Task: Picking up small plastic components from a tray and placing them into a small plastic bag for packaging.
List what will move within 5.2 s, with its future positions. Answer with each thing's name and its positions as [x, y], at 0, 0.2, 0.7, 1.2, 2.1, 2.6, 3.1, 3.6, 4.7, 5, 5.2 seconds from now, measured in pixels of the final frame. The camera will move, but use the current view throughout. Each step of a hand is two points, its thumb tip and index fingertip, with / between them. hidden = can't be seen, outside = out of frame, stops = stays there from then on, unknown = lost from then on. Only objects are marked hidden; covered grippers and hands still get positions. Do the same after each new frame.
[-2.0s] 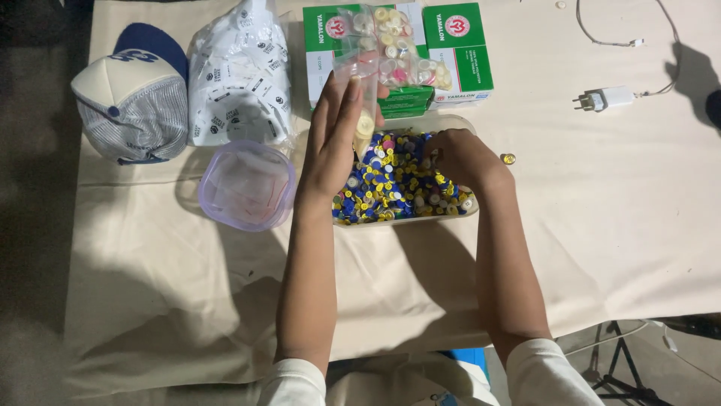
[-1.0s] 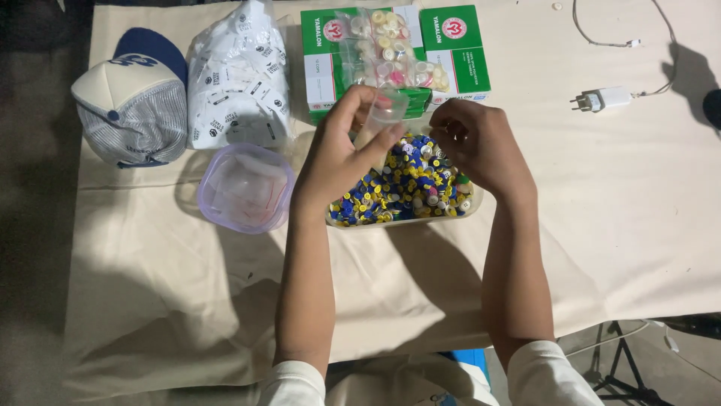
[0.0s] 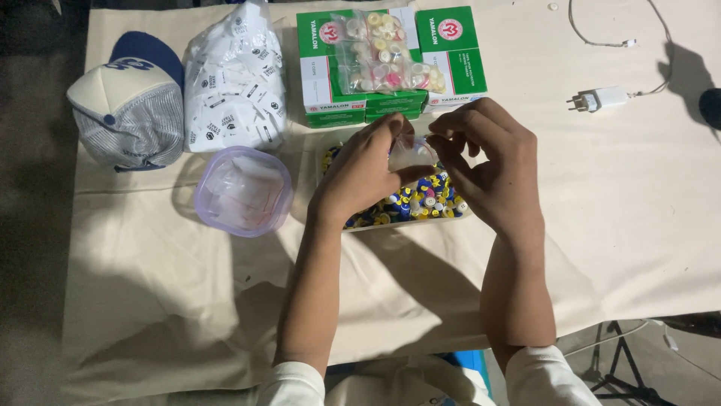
small clear zip bag of cream buttons: [411, 152] [412, 151] [412, 154] [391, 140] [443, 98] [400, 97] [423, 144] [428, 145] [433, 153] stops
left hand: [433, 171]/[409, 145] [434, 171]/[410, 146] [433, 175]/[412, 146] [414, 147]/[387, 136] [440, 158]/[420, 115] [412, 127]/[407, 100] [421, 166]/[421, 132] [426, 166]/[421, 127] [423, 184]/[404, 172] [414, 174]/[401, 172] [413, 171]/[402, 175]
right hand: [436, 136]/[431, 131] [434, 135]/[433, 127] [433, 134]/[432, 126] [400, 160]/[422, 114] [414, 134]/[438, 127] [423, 147]/[432, 126] [419, 159]/[428, 134] [418, 167]/[418, 153] [437, 174]/[435, 155] [430, 191]/[429, 160] [434, 184]/[434, 156]

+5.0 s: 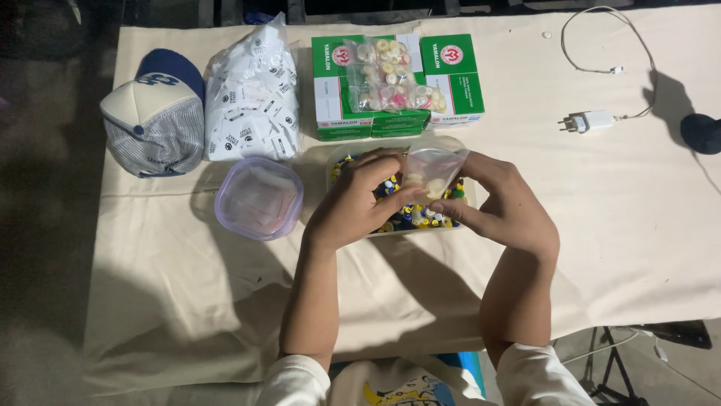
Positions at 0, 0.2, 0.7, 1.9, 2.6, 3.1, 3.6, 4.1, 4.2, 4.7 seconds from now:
small clear zip bag of cream buttons: [434, 169] [434, 172] [441, 165] [425, 146] [429, 160] [417, 129] [434, 149] [445, 138] [449, 140] [446, 148]
left hand: [417, 189]/[406, 187] [417, 186]/[406, 190] [422, 186]/[415, 181] [415, 175]/[403, 175] [430, 176]/[409, 175] [421, 153]/[425, 126] [431, 167]/[435, 149] [420, 159]/[418, 162] [426, 166]/[423, 167] [434, 169]/[413, 177]
right hand: [432, 205]/[431, 177] [435, 198]/[435, 174] [437, 189]/[433, 171] [431, 185]/[436, 166] [431, 185]/[441, 176] [432, 175]/[429, 151] [433, 168]/[443, 158] [438, 169]/[438, 156] stops

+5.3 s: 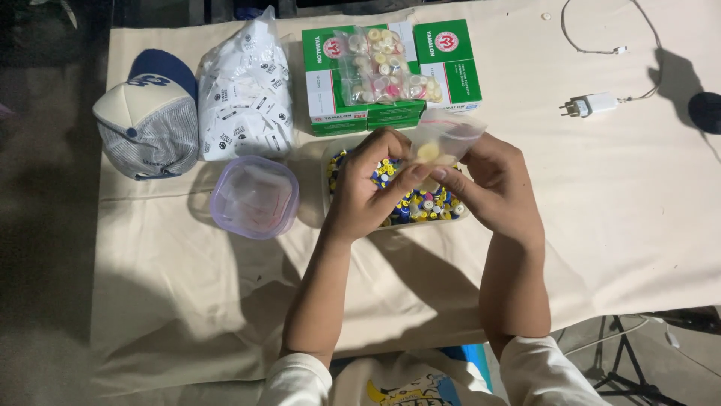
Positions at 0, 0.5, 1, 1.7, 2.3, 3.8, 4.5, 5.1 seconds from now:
small clear zip bag of cream buttons: [444, 140] [430, 159] [444, 130] [350, 123] [342, 124] [346, 124] [374, 135] [422, 159]
left hand: [424, 169]/[408, 171] [424, 171]/[412, 167] [442, 174]/[432, 104] [364, 129]/[369, 122] [353, 123]/[365, 106] [357, 130]/[366, 102] [356, 127]/[389, 118] [417, 161]/[437, 156]
right hand: [430, 170]/[430, 157] [427, 181]/[432, 166] [426, 158]/[443, 143] [407, 179]/[398, 159] [384, 202]/[385, 171] [372, 173]/[379, 171] [428, 135]/[429, 126] [439, 150]/[441, 144]

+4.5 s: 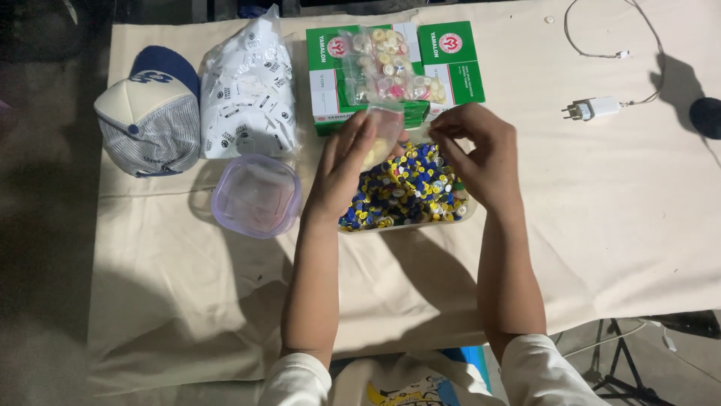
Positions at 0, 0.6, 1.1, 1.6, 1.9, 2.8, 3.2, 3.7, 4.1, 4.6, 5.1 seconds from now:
small clear zip bag of cream buttons: [381, 135] [428, 159] [391, 143] [437, 133] [433, 144] [429, 142] [423, 133] [423, 149] stops
left hand: [363, 126]/[395, 118] [423, 161]/[443, 157] [354, 129]/[399, 113] [422, 165]/[426, 143] [420, 160]/[417, 147] [421, 163]/[416, 146] [409, 152]/[405, 148] [414, 168]/[402, 159] [425, 172]/[413, 164] [420, 159]/[405, 168] [416, 156]/[405, 158]
right hand: [434, 135]/[435, 126] [446, 151]/[449, 144] [408, 191]/[412, 146] [427, 158]/[427, 150] [432, 163]/[427, 157] [430, 154]/[425, 153] [433, 163]/[435, 147] [433, 170]/[439, 161] [439, 155]/[448, 160] [434, 160]/[441, 159] [434, 165]/[439, 158]

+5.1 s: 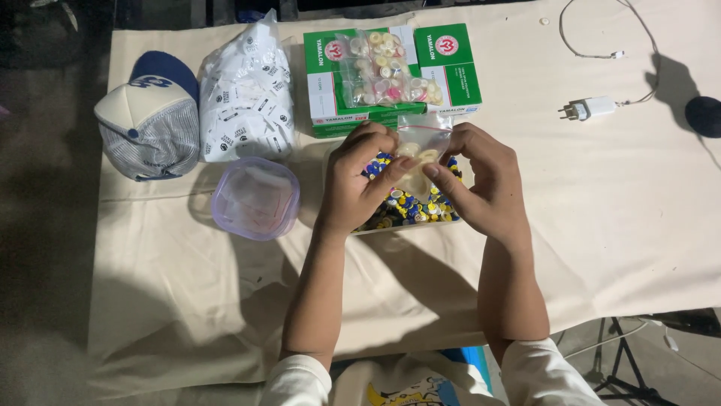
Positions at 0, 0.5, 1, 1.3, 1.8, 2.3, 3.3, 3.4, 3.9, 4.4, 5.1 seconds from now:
small clear zip bag of cream buttons: [421, 149] [421, 149] [452, 121] [424, 111] [411, 118] [428, 138] [423, 129] [421, 129] [419, 156] [417, 131] [426, 136]
left hand: [410, 156]/[399, 158] [406, 156]/[405, 153] [427, 152]/[421, 129] [426, 151]/[421, 115] [415, 154]/[402, 119] [420, 167]/[409, 132] [412, 165]/[401, 162] [409, 164]/[405, 159] [408, 168]/[405, 144] [418, 159]/[415, 147] [409, 161]/[394, 167]
right hand: [429, 165]/[434, 158] [432, 164]/[438, 151] [447, 140]/[455, 134] [434, 148]/[429, 130] [421, 158]/[428, 144] [429, 165]/[440, 152] [421, 172]/[431, 165] [422, 172]/[433, 162] [423, 171]/[428, 158] [424, 163]/[437, 150] [419, 176]/[419, 167]

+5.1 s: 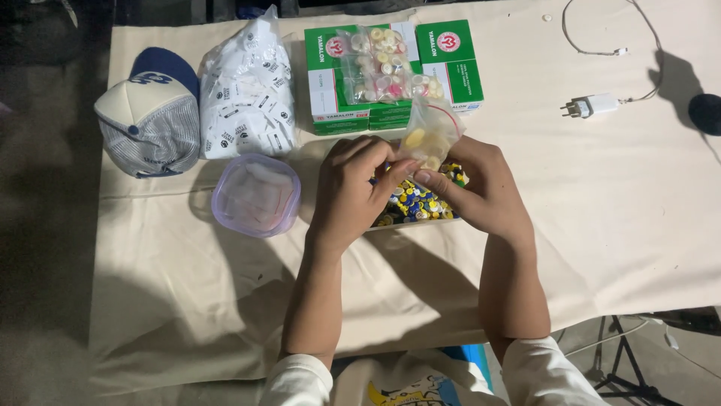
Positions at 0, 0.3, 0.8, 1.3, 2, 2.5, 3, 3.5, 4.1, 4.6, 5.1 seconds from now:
small clear zip bag of cream buttons: [428, 134] [446, 136] [442, 140] [429, 149] [431, 148] [363, 137] [360, 130] [347, 144] [350, 136] [358, 133] [363, 141]
left hand: [411, 159]/[396, 165] [424, 167]/[407, 168] [425, 169]/[397, 174] [417, 166]/[413, 152] [415, 152]/[410, 149] [337, 125]/[356, 135] [341, 117]/[352, 122] [318, 116]/[346, 124] [377, 130]/[372, 107] [358, 137]/[366, 105] [362, 135]/[386, 111]
right hand: [421, 174]/[421, 165] [435, 171]/[428, 160] [431, 170]/[432, 152] [433, 163]/[428, 156] [435, 162]/[441, 142] [414, 175]/[413, 158] [393, 200]/[383, 172] [400, 175]/[383, 163] [418, 171]/[405, 164] [413, 167]/[404, 164] [413, 168]/[399, 158]

